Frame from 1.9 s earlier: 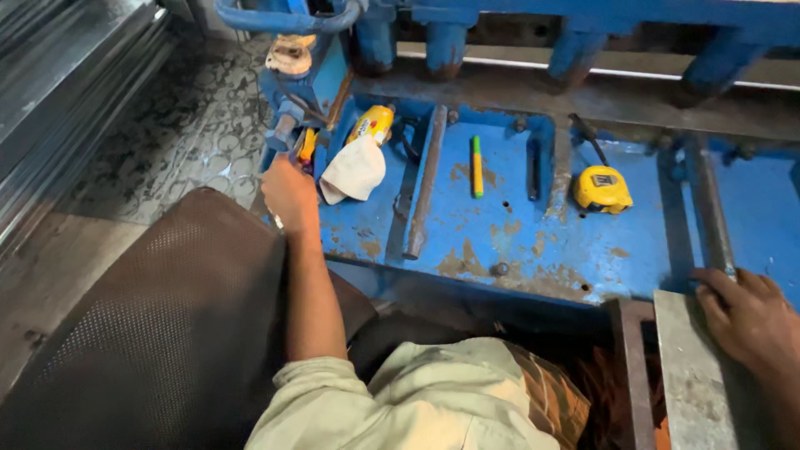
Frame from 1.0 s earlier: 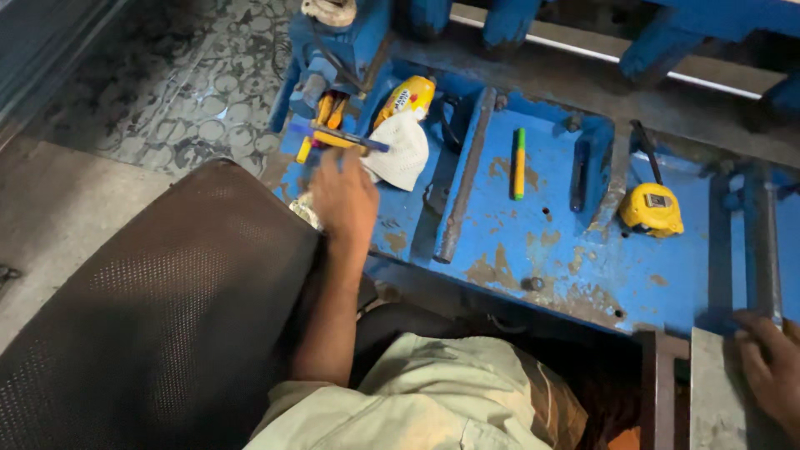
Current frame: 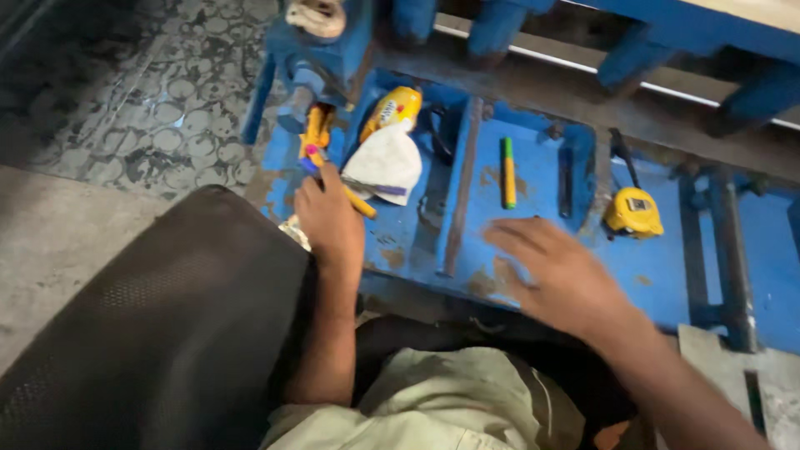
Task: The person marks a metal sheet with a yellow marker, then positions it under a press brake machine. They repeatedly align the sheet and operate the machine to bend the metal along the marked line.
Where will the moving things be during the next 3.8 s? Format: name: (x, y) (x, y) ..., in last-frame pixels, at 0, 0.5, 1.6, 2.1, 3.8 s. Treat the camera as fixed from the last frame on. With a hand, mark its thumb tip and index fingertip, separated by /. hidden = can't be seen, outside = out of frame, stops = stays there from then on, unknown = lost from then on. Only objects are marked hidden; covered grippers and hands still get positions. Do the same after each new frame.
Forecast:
yellow marker with blue cap: (346, 195) (357, 215) (374, 164) (355, 152) (359, 132)
blue marker cap: (309, 166) (327, 178) (358, 134) (353, 155) hidden
thin dark pen: (372, 188) (364, 210) hidden (336, 124) (371, 104)
yellow marker with pink end: (316, 157) (313, 156) (307, 154) (311, 154) (310, 124)
left hand: (340, 190)/(331, 166) (353, 208)/(347, 175) (350, 200)/(324, 159) (352, 203)/(335, 164) (345, 183)/(338, 173)
right hand: (502, 270)/(489, 235) (374, 205)/(361, 173) (385, 182)/(383, 165) (357, 139)/(370, 129) (435, 153)/(434, 154)

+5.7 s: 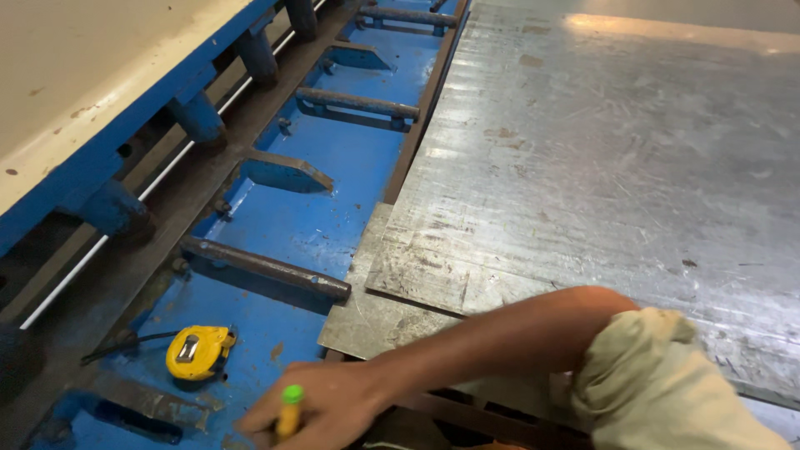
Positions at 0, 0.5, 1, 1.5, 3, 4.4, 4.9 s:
yellow highlighter with green end: (290, 413) (462, 243) (450, 285) (477, 278) outside outside outside
yellow highlighter cap: hidden (360, 439) (373, 444) (382, 433) outside outside outside
left hand: (345, 424)/(355, 421) (355, 433)/(367, 433) (373, 419)/(367, 410) (381, 401)/(371, 383) outside outside outside
right hand: outside/(300, 449) (433, 253)/(432, 253) (434, 295)/(419, 283) (455, 291)/(446, 292) outside outside outside

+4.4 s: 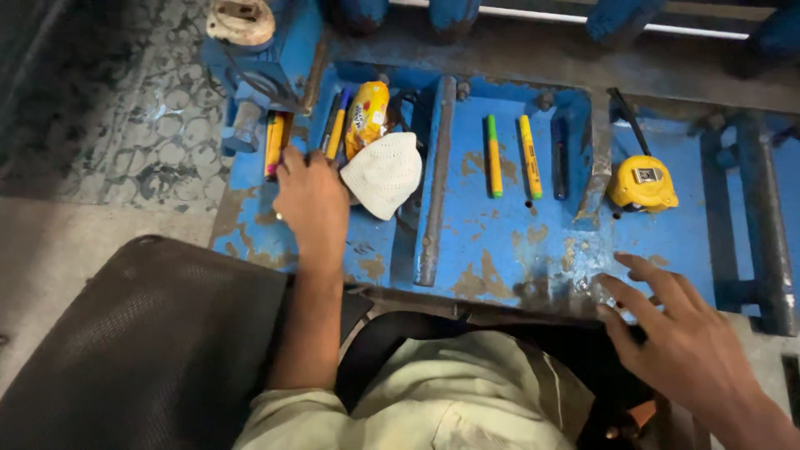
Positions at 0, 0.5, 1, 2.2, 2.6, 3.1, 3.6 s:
yellow marker with blue cap: (338, 126) (344, 130) (793, 280) outside outside outside outside
blue marker cap: (344, 99) (348, 108) outside outside outside outside outside
left hand: (333, 164)/(322, 163) (341, 162)/(342, 145) (538, 247)/(539, 228) (769, 403)/(751, 399) (778, 400)/(795, 388) (763, 404)/outside (758, 407)/outside
right hand: (607, 316)/(606, 280) (604, 348)/(600, 315) (630, 332)/(660, 267) outside outside outside outside

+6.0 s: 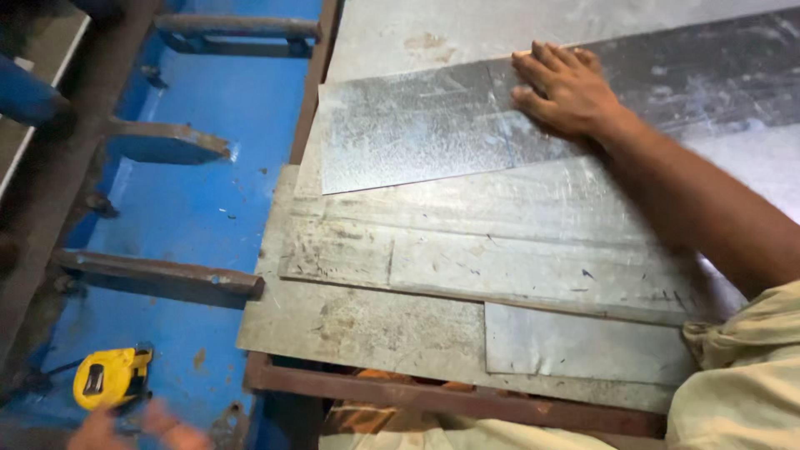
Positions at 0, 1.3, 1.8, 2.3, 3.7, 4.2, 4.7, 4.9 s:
galvanized metal strip: (538, 110) (344, 233) (292, 273) (254, 273) (205, 189) (291, 239) (282, 257) (291, 248)
left hand: (170, 397)/(122, 389) (130, 203)/(121, 217) (190, 360)/(202, 306) (193, 328)/(187, 316) unknown
right hand: (515, 93)/(519, 52) (337, 235)/(341, 171) (389, 229)/(364, 194) (337, 231)/(312, 183) (262, 168)/(272, 156) (285, 192)/(310, 184) (261, 186)/(282, 180) (263, 183)/(293, 183)

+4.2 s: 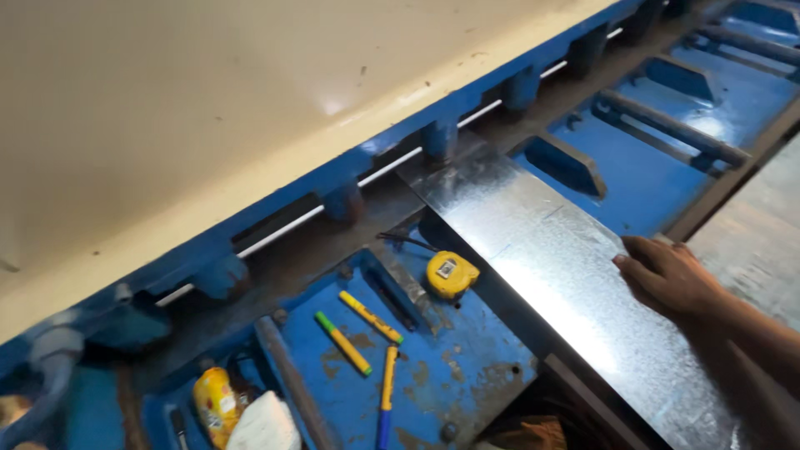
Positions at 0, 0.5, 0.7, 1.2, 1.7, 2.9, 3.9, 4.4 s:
galvanized metal strip: (581, 288) (578, 296) (588, 295) (590, 298) (560, 265) (540, 243) stops
left hand: (65, 252)/(52, 236) (351, 345)/(366, 325) (475, 351)/(499, 337) (557, 342)/(575, 326) (520, 291)/(512, 286) (445, 228)/(446, 224) (450, 229)/(458, 203) (445, 241)/(453, 207)
right hand: (620, 255)/(630, 261) (618, 241)/(626, 247) (616, 240)/(631, 254) (592, 220)/(604, 239) (574, 185)/(577, 163) (650, 289)/(642, 256) (550, 204)/(545, 181) (581, 233)/(578, 216)

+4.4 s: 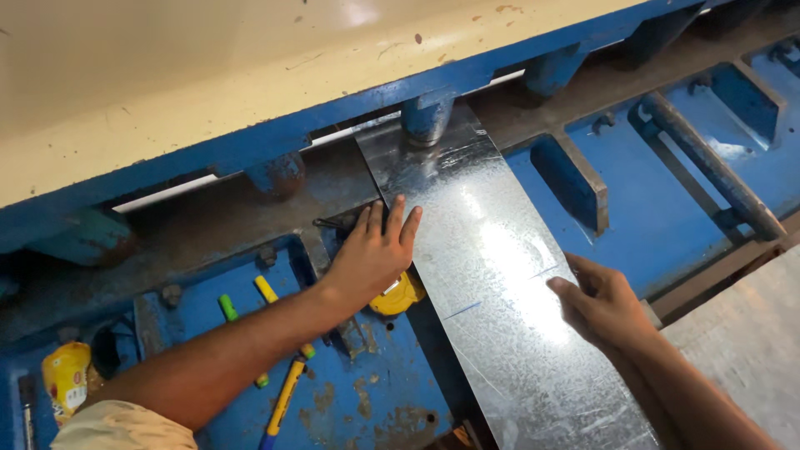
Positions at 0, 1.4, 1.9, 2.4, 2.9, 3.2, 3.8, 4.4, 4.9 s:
left hand: (396, 242)/(415, 207) (386, 217)/(392, 180) (383, 219)/(392, 184) (381, 227)/(385, 190) (378, 221)/(386, 187) (379, 223)/(384, 188) (381, 230)/(381, 189) (377, 222)/(380, 185) (384, 227)/(380, 186)
right hand: (551, 276)/(556, 251) (532, 247)/(536, 223) (529, 243)/(532, 224) (526, 242)/(527, 222) (528, 239)/(524, 220) (527, 239)/(524, 219) (522, 241)/(523, 223) stops

